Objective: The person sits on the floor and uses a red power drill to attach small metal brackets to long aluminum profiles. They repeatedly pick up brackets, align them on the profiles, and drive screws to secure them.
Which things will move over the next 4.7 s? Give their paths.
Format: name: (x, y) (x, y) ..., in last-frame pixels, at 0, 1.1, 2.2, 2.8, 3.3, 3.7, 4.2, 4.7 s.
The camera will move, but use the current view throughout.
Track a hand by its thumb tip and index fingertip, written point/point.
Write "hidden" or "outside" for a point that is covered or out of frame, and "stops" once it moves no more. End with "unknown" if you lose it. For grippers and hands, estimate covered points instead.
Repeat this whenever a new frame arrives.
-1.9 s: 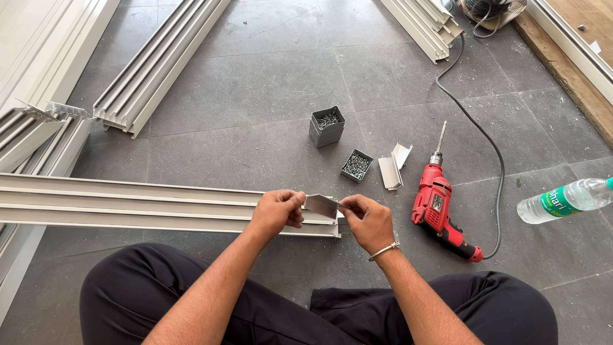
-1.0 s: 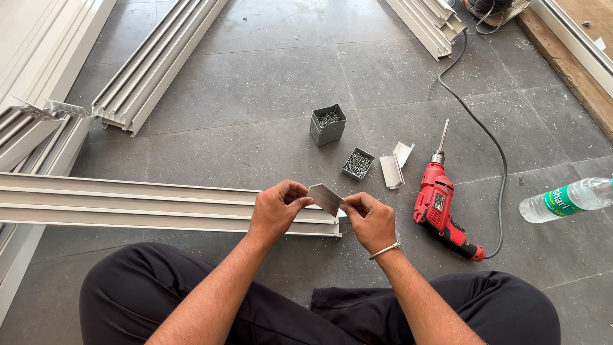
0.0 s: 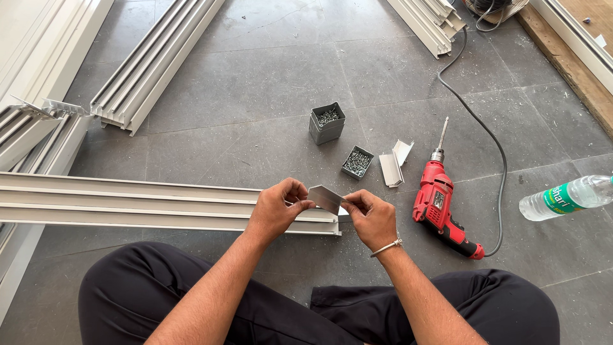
small aluminum angle bracket: (326, 199) (326, 201) (315, 202) (366, 183) (366, 187) (363, 193) (338, 195) (335, 198)
left hand: (314, 203)/(303, 197) (312, 206)/(303, 201) (301, 192)/(298, 187) (297, 188)/(302, 180) (297, 193)/(298, 182) (303, 198)/(302, 185) (322, 208)/(316, 191) (321, 206)/(309, 197)
right hand: (343, 203)/(345, 200) (345, 203)/(345, 201) (336, 214)/(328, 200) (378, 183)/(378, 165) (381, 185)/(376, 176) (379, 193)/(370, 182) (349, 195)/(346, 191) (345, 198)/(341, 193)

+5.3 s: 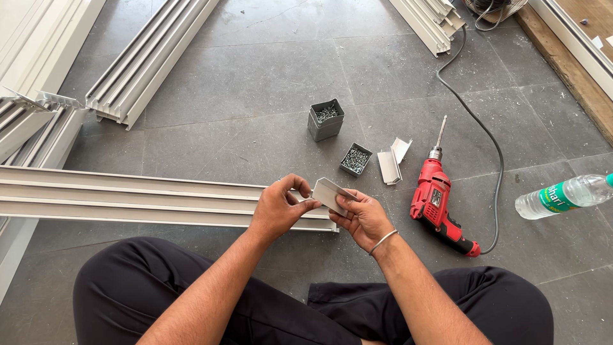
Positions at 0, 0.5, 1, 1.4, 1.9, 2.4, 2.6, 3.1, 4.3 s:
small aluminum angle bracket: (331, 196) (332, 192) (328, 200) (333, 208) (372, 185) (383, 202) (361, 205) (346, 198) (353, 210)
left hand: (319, 204)/(306, 196) (319, 203)/(304, 187) (311, 200)/(307, 204) (316, 215)/(312, 220) (315, 208)/(296, 217) (311, 230)/(305, 178) (304, 239)/(301, 177) (295, 236)/(302, 183) (299, 231)/(304, 178)
right hand: (341, 196)/(336, 193) (342, 194)/(340, 189) (336, 201)/(335, 196) (345, 205)/(340, 198) (376, 186)/(379, 175) (388, 202)/(387, 195) (364, 210)/(365, 194) (352, 204)/(358, 195) (362, 214)/(368, 217)

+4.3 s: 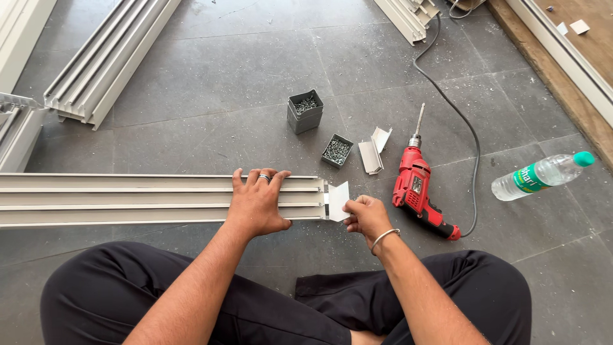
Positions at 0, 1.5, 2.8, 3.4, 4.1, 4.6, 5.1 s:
small aluminum angle bracket: (337, 201) (320, 206) (319, 210) (318, 211) (313, 217) (310, 221) (316, 211)
left hand: (283, 226)/(285, 172) (299, 238)/(293, 177) (323, 234)/(314, 185) (321, 232)/(313, 185) (317, 237)/(310, 188) (314, 241)/(306, 196) (320, 231)/(311, 181)
right hand: (346, 206)/(352, 208) (337, 202)/(334, 197) (341, 167)/(340, 162) (334, 154)/(338, 153) (431, 105)/(431, 104) (422, 107)/(422, 106) (380, 210)/(420, 166)

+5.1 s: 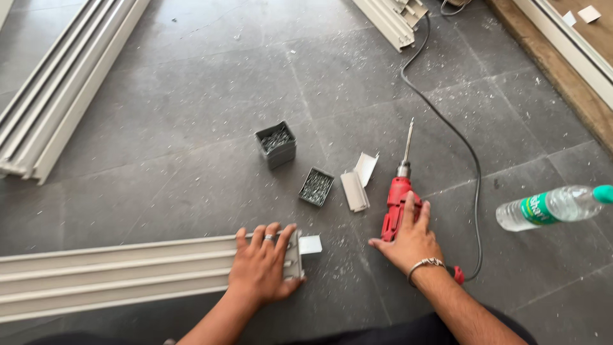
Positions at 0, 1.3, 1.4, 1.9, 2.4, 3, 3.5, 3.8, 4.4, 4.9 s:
small aluminum angle bracket: (296, 257) (306, 249) (307, 250) (311, 251) (314, 255) (305, 253) (301, 252) (300, 253) (302, 255) (307, 255)
red corded power drill: (404, 217) (460, 241) (411, 242) (345, 227) (336, 216) (275, 203) (281, 235) (287, 235) (270, 227) (310, 246)
small metal screw: (413, 120) (300, 229) (294, 238) (285, 243) hidden hidden hidden hidden hidden hidden
left hand: (301, 280)/(289, 222) (311, 277)/(292, 218) (310, 275)/(294, 218) (312, 277)/(296, 220) (315, 283)/(299, 224) (309, 278)/(291, 220) (304, 271)/(288, 218) (297, 288)/(298, 221) (290, 285)/(310, 225) (301, 272)/(307, 229)
right hand: (372, 243)/(413, 193) (491, 268)/(451, 204) (463, 256)/(424, 197) (394, 234)/(375, 197) (417, 231)/(346, 198) (327, 215)/(319, 186) (325, 249)/(320, 202) (329, 255)/(318, 205) (325, 262)/(313, 208) (371, 286)/(337, 212)

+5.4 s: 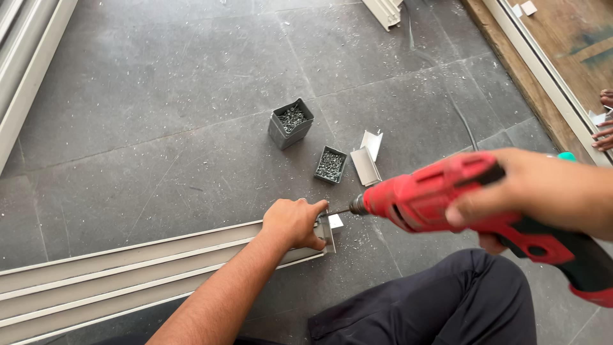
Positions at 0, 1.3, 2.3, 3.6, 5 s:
red corded power drill: (445, 198) (443, 221) (426, 225) (440, 242) (423, 186)
left hand: (322, 249)/(323, 207) (327, 260)/(323, 221) (327, 257)/(323, 218) (325, 254)/(295, 202) (321, 167)/(315, 164)
right hand: (445, 220)/(435, 190) (480, 256)/(418, 196) (506, 230)/(403, 228) (457, 247)/(427, 229) (448, 193)/(412, 180)

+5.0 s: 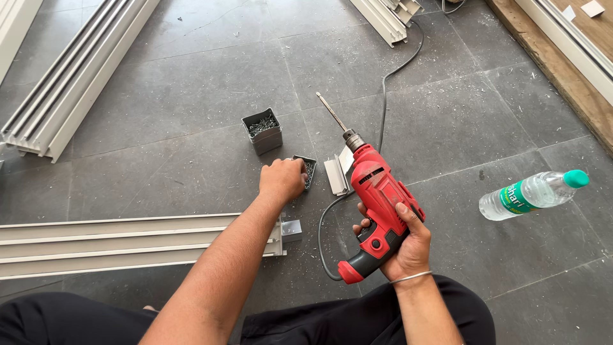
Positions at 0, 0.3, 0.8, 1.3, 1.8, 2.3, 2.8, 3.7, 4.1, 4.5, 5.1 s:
small aluminum angle bracket: (279, 236) (279, 236) (279, 236) (279, 236) (279, 236) (279, 236) (285, 226) (288, 225) (290, 226) (294, 227) (296, 227)
red corded power drill: (382, 196) (373, 202) (347, 221) (341, 225) (345, 225) (389, 211) (463, 228) (370, 212) (337, 228) (318, 209) (304, 205)
small metal screw: hidden (282, 157) (207, 162) (213, 160) (211, 160) (247, 139) (292, 215) (266, 234) (250, 233) hidden hidden
left hand: (306, 176)/(302, 174) (282, 157)/(279, 155) (213, 161)/(210, 159) (210, 163)/(212, 161) (203, 161)/(207, 158) (289, 257)/(260, 199) (302, 248)/(276, 197) (304, 249)/(279, 199) (305, 248)/(280, 201) (310, 256)/(285, 203) (311, 258)/(287, 206)
right hand: (401, 204)/(377, 191) (391, 211)/(366, 198) (360, 229)/(342, 210) (354, 234)/(336, 212) (360, 236)/(339, 213) (409, 228)/(395, 193) (467, 262)/(459, 214) (373, 245)/(375, 193) (367, 253)/(322, 210) (356, 207)/(307, 216) (321, 184)/(299, 219)

